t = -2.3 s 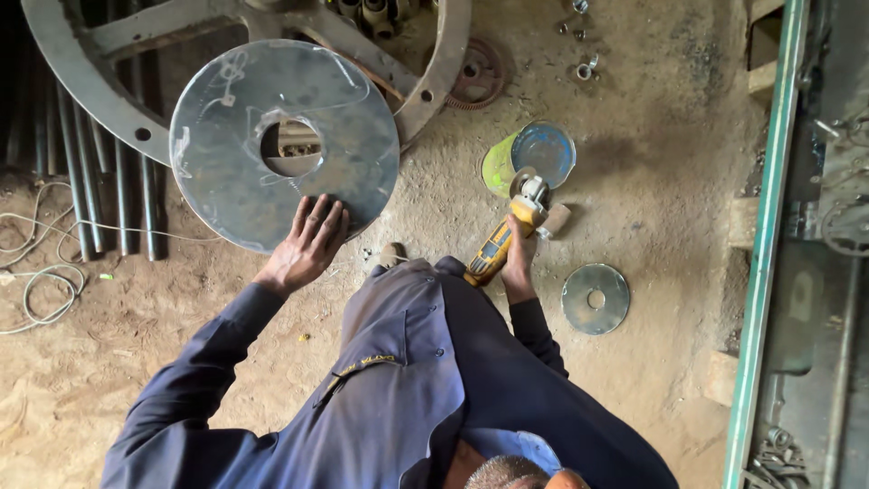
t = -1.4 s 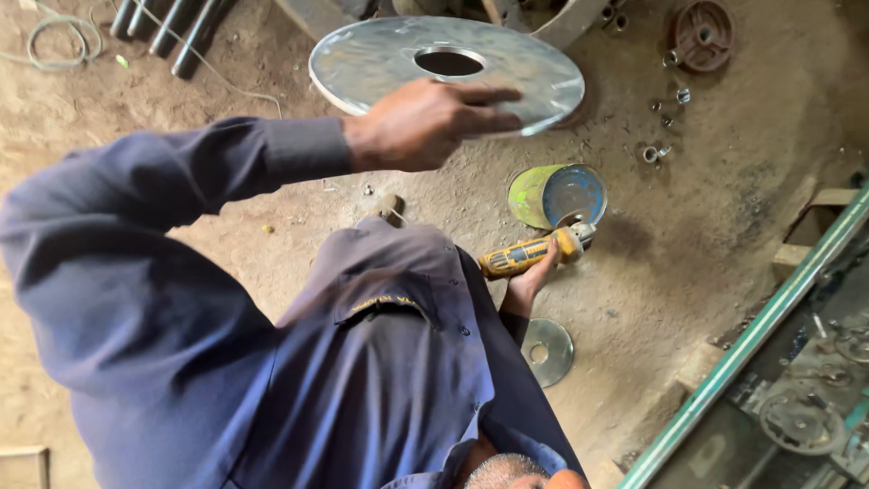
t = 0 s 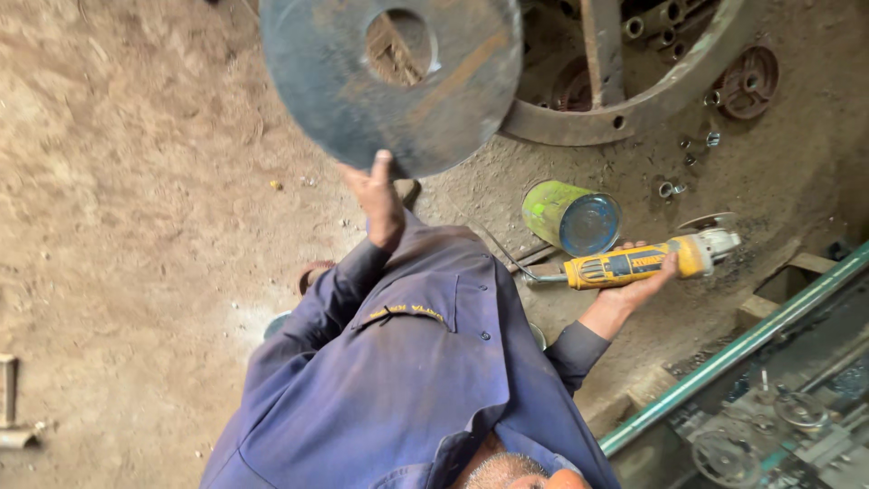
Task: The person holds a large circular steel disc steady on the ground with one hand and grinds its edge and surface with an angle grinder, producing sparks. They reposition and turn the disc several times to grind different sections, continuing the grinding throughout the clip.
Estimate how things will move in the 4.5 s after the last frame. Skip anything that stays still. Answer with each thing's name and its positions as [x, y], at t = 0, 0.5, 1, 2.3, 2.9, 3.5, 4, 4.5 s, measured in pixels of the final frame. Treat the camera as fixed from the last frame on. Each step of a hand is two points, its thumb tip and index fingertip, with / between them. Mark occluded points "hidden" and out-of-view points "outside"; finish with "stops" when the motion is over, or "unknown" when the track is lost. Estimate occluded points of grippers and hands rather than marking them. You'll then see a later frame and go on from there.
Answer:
large steel disc with center hole: [394, 54] [435, 51] [451, 40] [450, 48] [454, 47] [457, 37] stops
yellow angle grinder: [652, 261] [664, 203] [635, 156] outside outside [402, 34] [406, 74] [401, 75]
left hand: [383, 155]/[344, 137] [458, 168]/[442, 150] [376, 99]/[362, 86] [448, 158]/[424, 128] [445, 157]/[419, 128] [450, 156]/[414, 122] [451, 152]/[412, 119] [456, 157]/[425, 130]
right hand: [676, 251]/[654, 240] [692, 197]/[657, 179] [659, 152]/[619, 135] outside outside [401, 61]/outside [410, 105]/[407, 25] [408, 112]/[400, 33]

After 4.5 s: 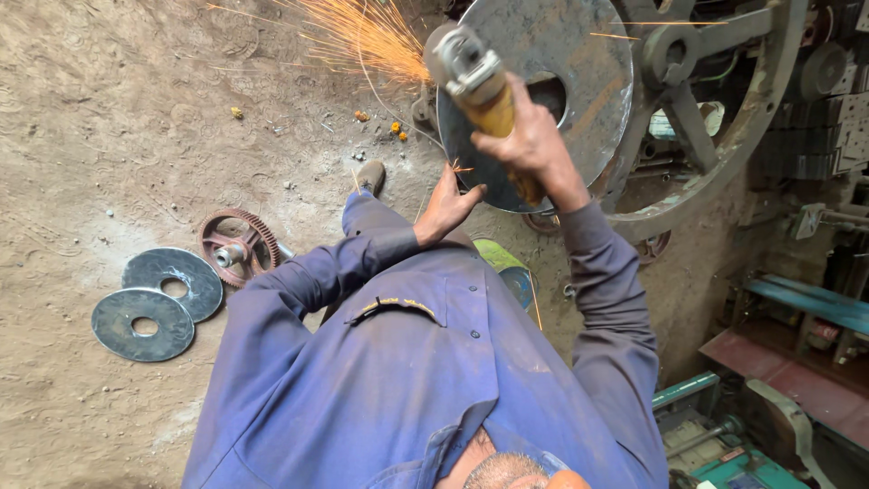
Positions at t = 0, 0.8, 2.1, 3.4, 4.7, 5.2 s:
large steel disc with center hole: [538, 98] [533, 90] [549, 111] [532, 187] hidden hidden
yellow angle grinder: [489, 103] [492, 98] [498, 155] [604, 249] [534, 274] [477, 246]
left hand: [483, 189]/[465, 153] [482, 184]/[472, 159] [488, 201]/[484, 175] [593, 285]/[581, 248] unknown
right hand: [478, 135]/[506, 70] [478, 129]/[500, 66] [494, 181]/[504, 127] [587, 261]/[614, 234] [512, 273]/[550, 256] [457, 263]/[503, 232]

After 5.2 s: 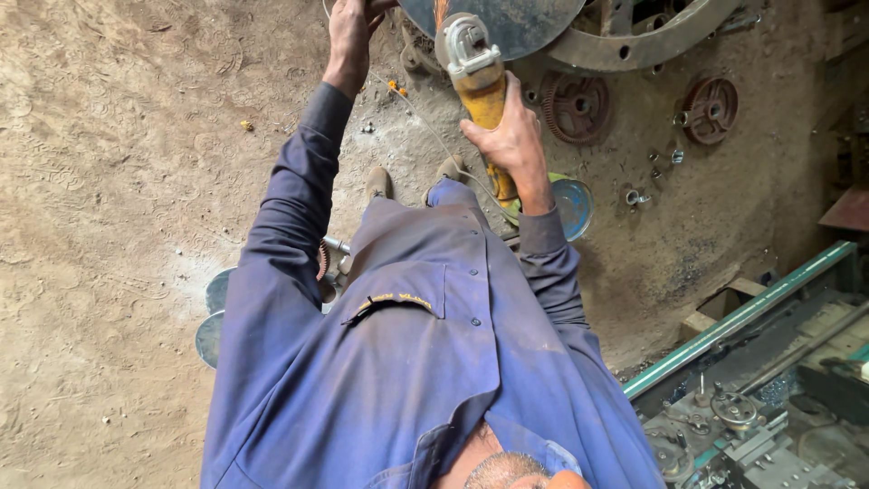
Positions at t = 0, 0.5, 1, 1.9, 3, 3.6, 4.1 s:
large steel disc with center hole: hidden [493, 7] [493, 7] outside outside outside outside
yellow angle grinder: [482, 98] [517, 109] [513, 137] [574, 112] [639, 59] [616, 89] [595, 100]
right hand: [466, 124]/[507, 71] [492, 130]/[530, 85] [495, 151]/[530, 108] [566, 140]/[586, 83] [619, 82]/[632, 40] [600, 110]/[609, 71] [582, 127]/[590, 84]

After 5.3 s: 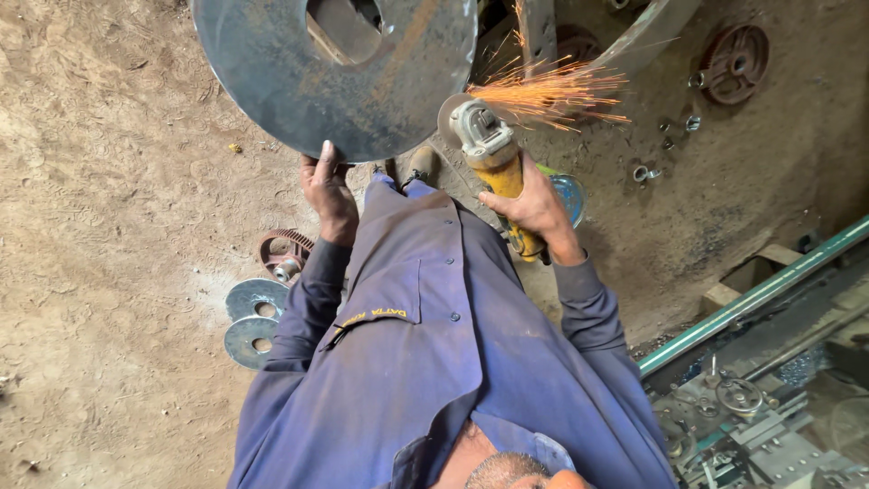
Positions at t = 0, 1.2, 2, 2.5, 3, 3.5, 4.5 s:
large steel disc with center hole: [337, 43] [342, 21] [350, 36] [336, 48] [341, 34] [349, 16] [351, 18]
yellow angle grinder: [497, 166] outside [542, 2] [517, 169] outside outside outside
left hand: [325, 146]/[322, 139] [278, 89]/[270, 85] [289, 103]/[266, 110] [270, 112]/[255, 109] [276, 106]/[259, 98] [296, 89]/[282, 89] [299, 67]/[273, 67]
right hand: [483, 196]/[501, 147] outside [518, 19]/outside [510, 195]/[520, 139] [501, 12]/outside outside outside

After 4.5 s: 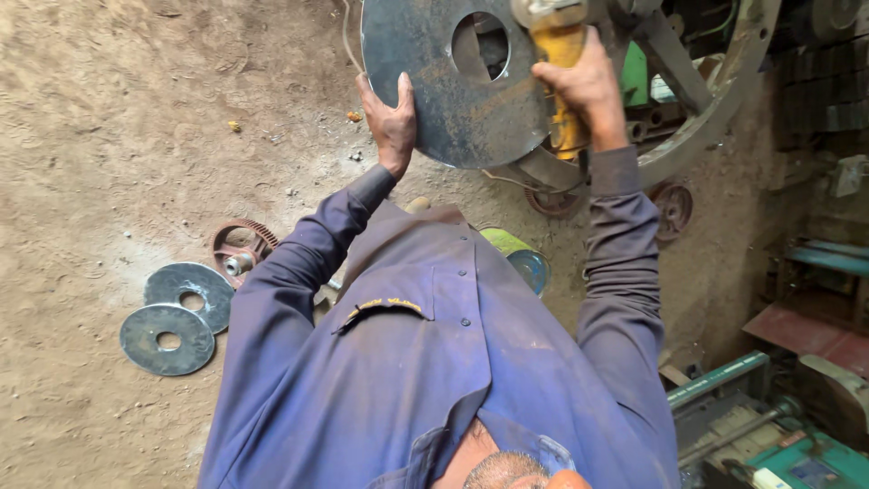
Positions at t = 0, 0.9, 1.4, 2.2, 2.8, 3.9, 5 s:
yellow angle grinder: [561, 61] [514, 73] [541, 125] [550, 130] [539, 83] [500, 96] [536, 322]
left hand: [404, 73]/[378, 64] [430, 148]/[423, 150] [551, 158]/[520, 131] [567, 170]/[533, 138] [563, 132]/[513, 77] [536, 160]/[477, 105] [479, 304]/[492, 284]
right hand: [532, 65]/[562, 23] [496, 90]/[517, 49] [531, 151]/[542, 104] [535, 148]/[557, 108] [526, 103]/[547, 65] [492, 125]/[504, 83] [532, 329]/[531, 308]

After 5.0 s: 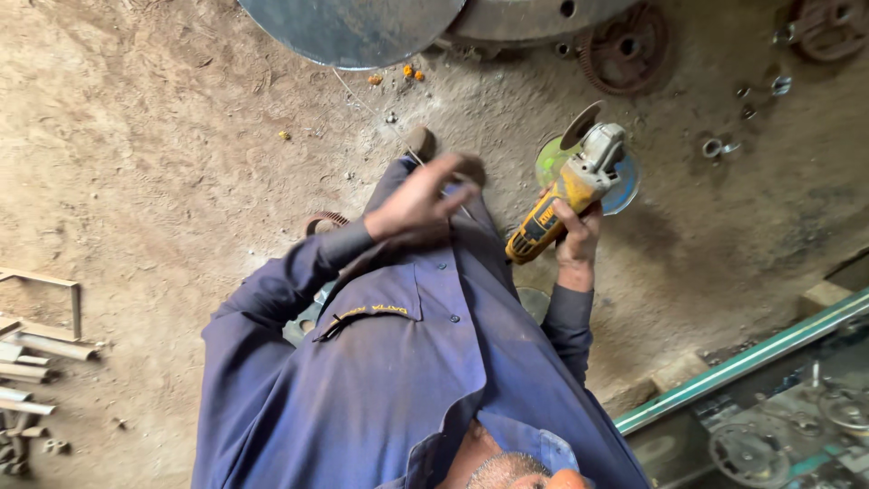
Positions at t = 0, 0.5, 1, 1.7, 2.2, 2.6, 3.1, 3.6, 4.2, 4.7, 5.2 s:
large steel disc with center hole: [353, 22] hidden hidden [351, 37] [360, 45] [365, 53] [337, 47] [339, 16] [324, 19] [344, 15] outside
yellow angle grinder: [568, 193] [498, 218] [441, 239] [431, 181] [496, 152] [423, 182] [424, 181] [413, 181] [382, 182] [391, 206] [419, 215]
right hand: [560, 201]/[560, 180] [491, 214]/[503, 204] [426, 240]/[447, 227] [415, 187]/[433, 168] [477, 155]/[486, 134] [405, 196]/[432, 171] [402, 185]/[427, 162] [390, 183]/[414, 164] [361, 189]/[391, 169] [370, 207]/[396, 194] [406, 213]/[426, 206]

